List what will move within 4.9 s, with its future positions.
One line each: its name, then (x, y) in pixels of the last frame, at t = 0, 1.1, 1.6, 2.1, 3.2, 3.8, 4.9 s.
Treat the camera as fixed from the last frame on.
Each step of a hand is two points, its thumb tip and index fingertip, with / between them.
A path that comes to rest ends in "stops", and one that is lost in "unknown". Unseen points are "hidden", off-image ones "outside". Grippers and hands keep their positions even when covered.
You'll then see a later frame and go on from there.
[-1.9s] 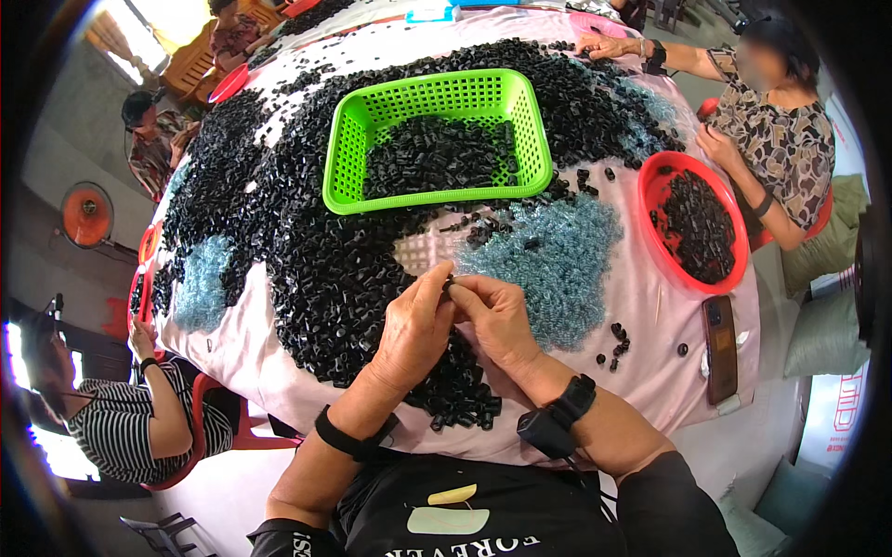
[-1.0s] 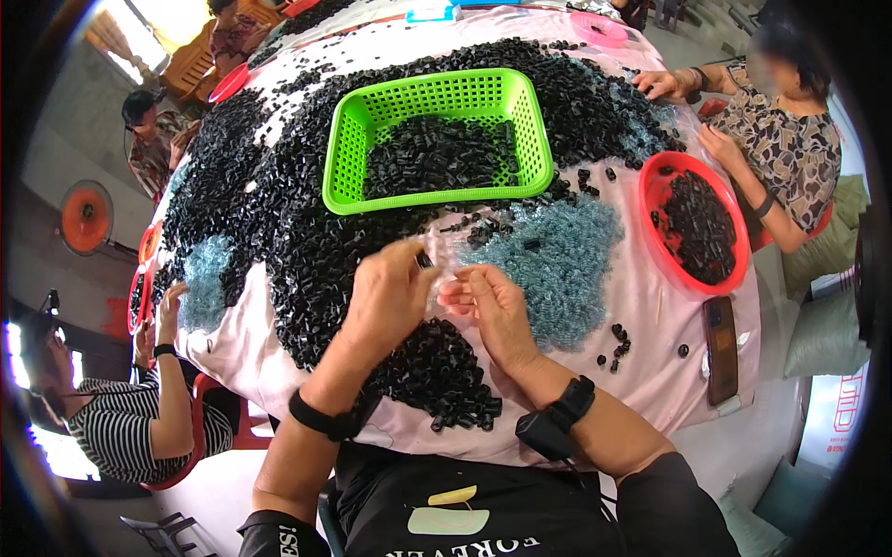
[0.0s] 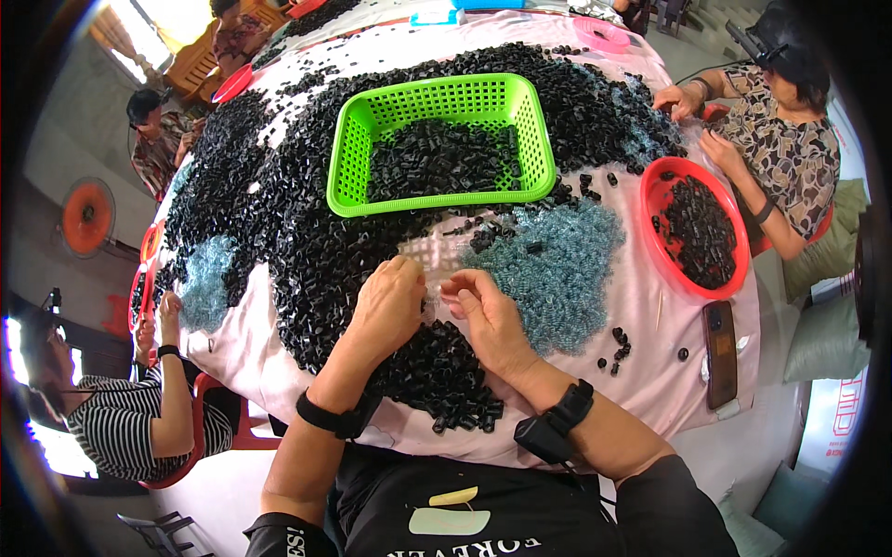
left hand: (420, 286)/(417, 284) (443, 328)/(446, 314) (441, 305)/(439, 290) (441, 301)/(437, 290) (427, 312)/(424, 308) (436, 291)/(440, 288) (438, 290)/(442, 288)
right hand: (462, 287)/(454, 279) (468, 284)/(457, 274) (464, 288)/(450, 275) (449, 296)/(446, 290) stops

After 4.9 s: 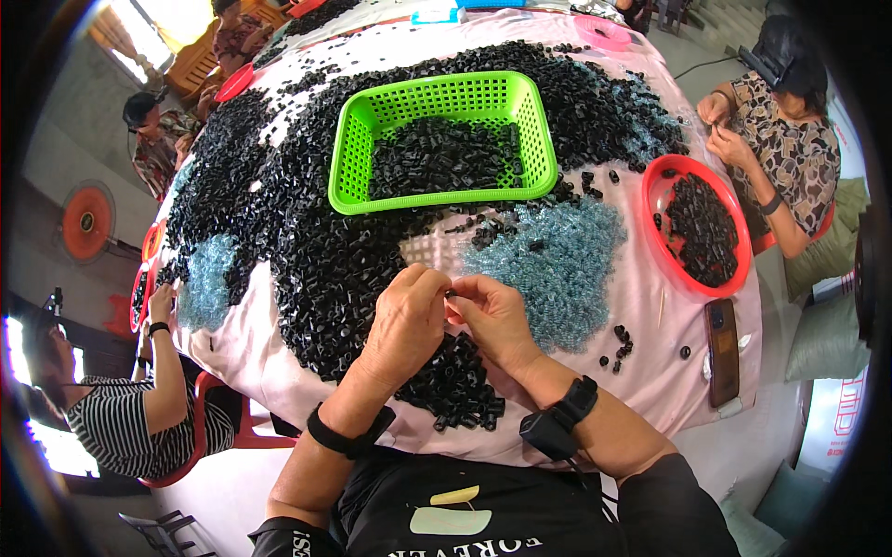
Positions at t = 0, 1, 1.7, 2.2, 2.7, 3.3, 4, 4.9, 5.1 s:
small black plastic cap: (449, 294) (454, 289) (460, 284) (462, 283) (464, 284) (465, 284) (463, 284) (455, 287) (449, 288)
thin black plastic pin: hidden hidden hidden (437, 301) (436, 288) (411, 256) stops
left hand: (439, 288)/(443, 286) (403, 276)/(406, 270) (414, 289)/(417, 285) (422, 298)/(427, 290) (419, 289)/(421, 285) (401, 262)/(402, 256) (399, 296)/(401, 288) (431, 299)/(432, 285) (439, 285)/(438, 272)

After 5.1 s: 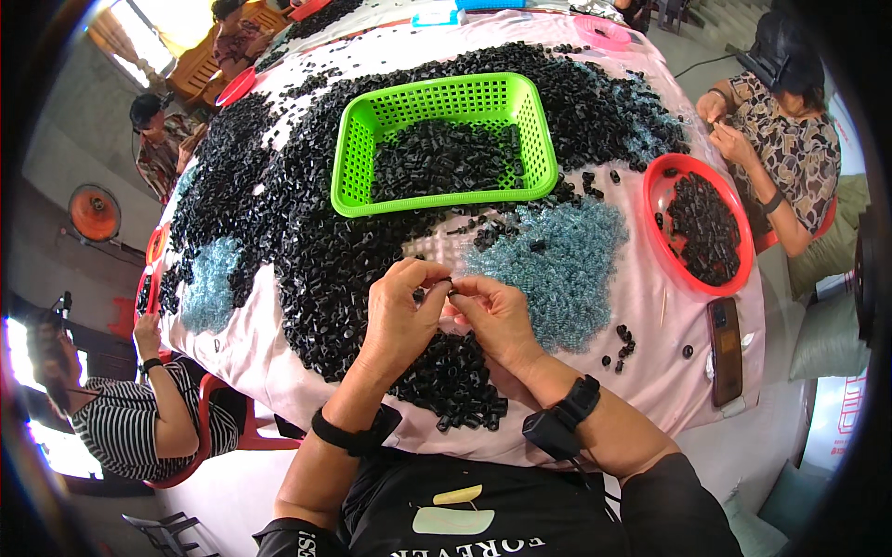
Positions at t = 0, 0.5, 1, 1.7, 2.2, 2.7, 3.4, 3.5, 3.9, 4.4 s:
left hand: (441, 286)/(441, 273) (442, 292)/(445, 278) (452, 307)/(452, 279) (454, 305)/(455, 278) (455, 302)/(450, 278) (427, 256)/(430, 242) (429, 293)/(425, 288) (427, 288)/(424, 284) (417, 291)/(421, 284) (433, 300)/(435, 294)
right hand: (452, 297)/(445, 290) (454, 292)/(444, 290) (455, 290)/(446, 293) (458, 285)/(449, 290) (460, 283)/(447, 294) (461, 287)/(448, 291) (467, 285)/(460, 266) (467, 285)/(458, 267) (460, 294)/(448, 271) (460, 294)/(447, 270)

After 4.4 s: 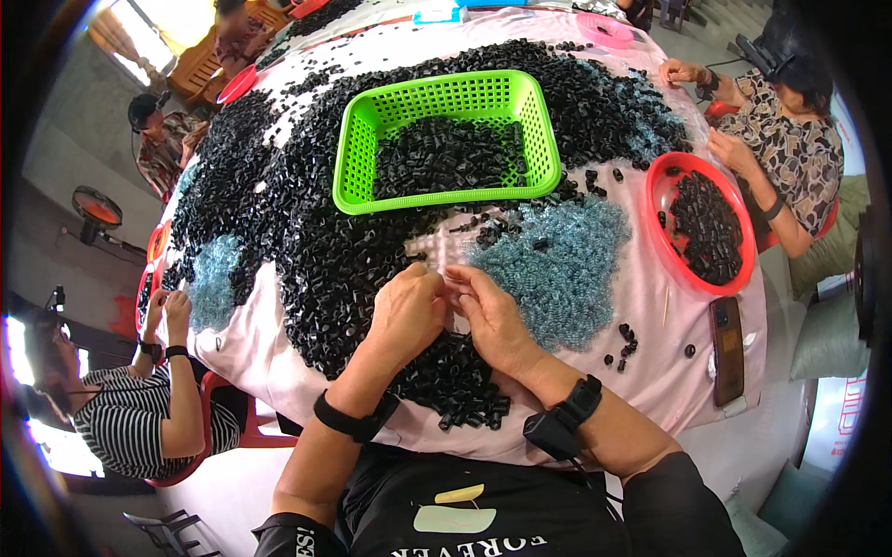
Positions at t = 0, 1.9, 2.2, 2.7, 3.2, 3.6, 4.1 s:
small black plastic cap: hidden hidden hidden hidden hidden (454, 286) (471, 278)
left hand: (435, 298)/(438, 292) (433, 301)/(435, 287) (436, 300)/(439, 287) (465, 331)/(463, 324) (469, 331)/(459, 324) (453, 290)/(446, 286) (426, 280)/(419, 268)
right hand: (463, 292)/(450, 268) (471, 283)/(455, 268) (474, 277)/(458, 261) (483, 266)/(465, 255) (475, 270)/(458, 261) (457, 289)/(445, 279) (468, 283)/(459, 279)

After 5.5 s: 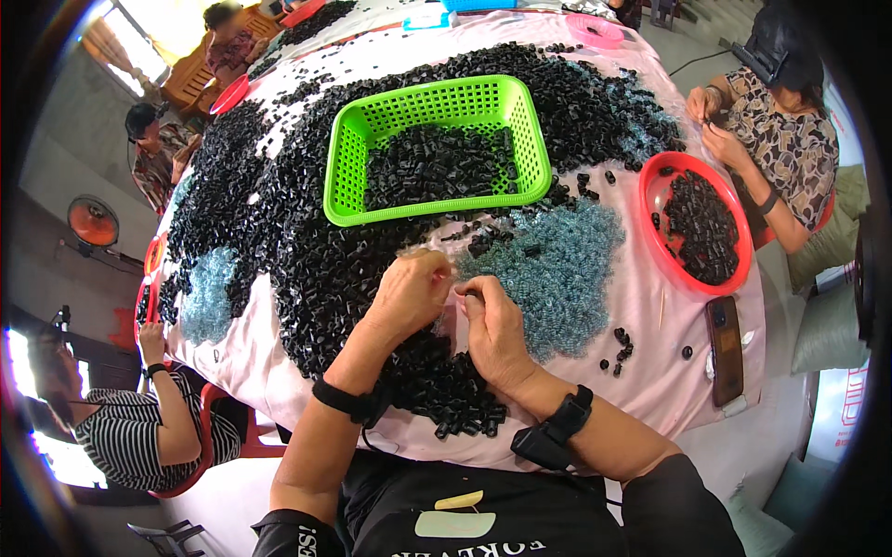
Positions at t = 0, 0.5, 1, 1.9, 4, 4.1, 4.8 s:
left hand: (448, 279)/(442, 271) (440, 294)/(438, 287) (444, 298)/(445, 290) (433, 312)/(439, 301) (453, 308)/(454, 286) (451, 308)/(452, 285) (422, 300)/(427, 291)
right hand: (473, 293)/(467, 288) (458, 301)/(454, 292) (458, 302)/(452, 292) (459, 298)/(459, 292) (466, 288)/(462, 284) (468, 287)/(463, 282) (475, 282)/(466, 268)

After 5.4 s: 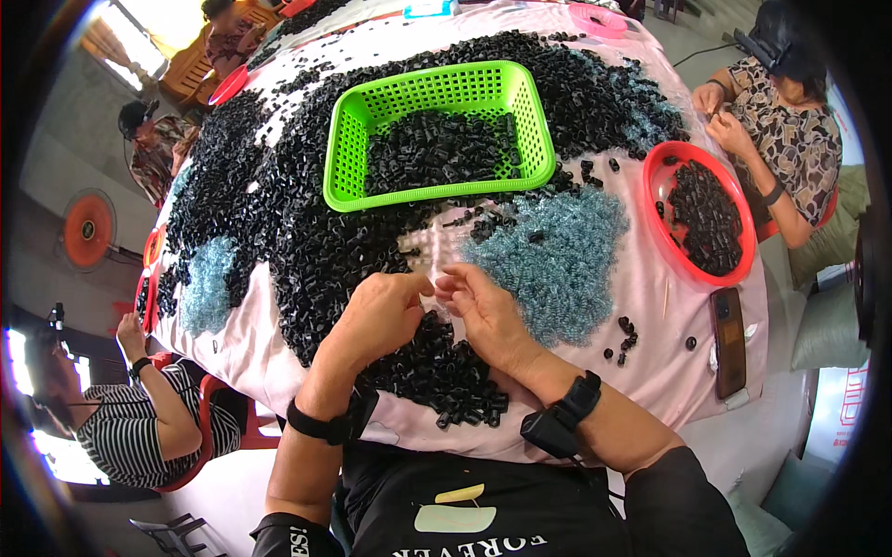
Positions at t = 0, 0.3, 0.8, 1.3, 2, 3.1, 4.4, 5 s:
small black plastic cap: hidden hidden (443, 291) (453, 288) (451, 287) (482, 271) (474, 277) (471, 277)
left hand: (418, 307)/(421, 293) (424, 321)/(431, 309) (438, 299)/(436, 287) (433, 275)/(435, 266) (442, 284)/(445, 264) (442, 259)/(450, 251) (455, 236)/(474, 214) (431, 258)/(436, 241)
right hand: (456, 291)/(445, 270) (454, 289)/(444, 265) (448, 294)/(439, 286) (451, 291)/(444, 286) (448, 295)/(440, 289) (478, 273)/(472, 272) (471, 280)/(470, 272) (471, 280)/(467, 273)

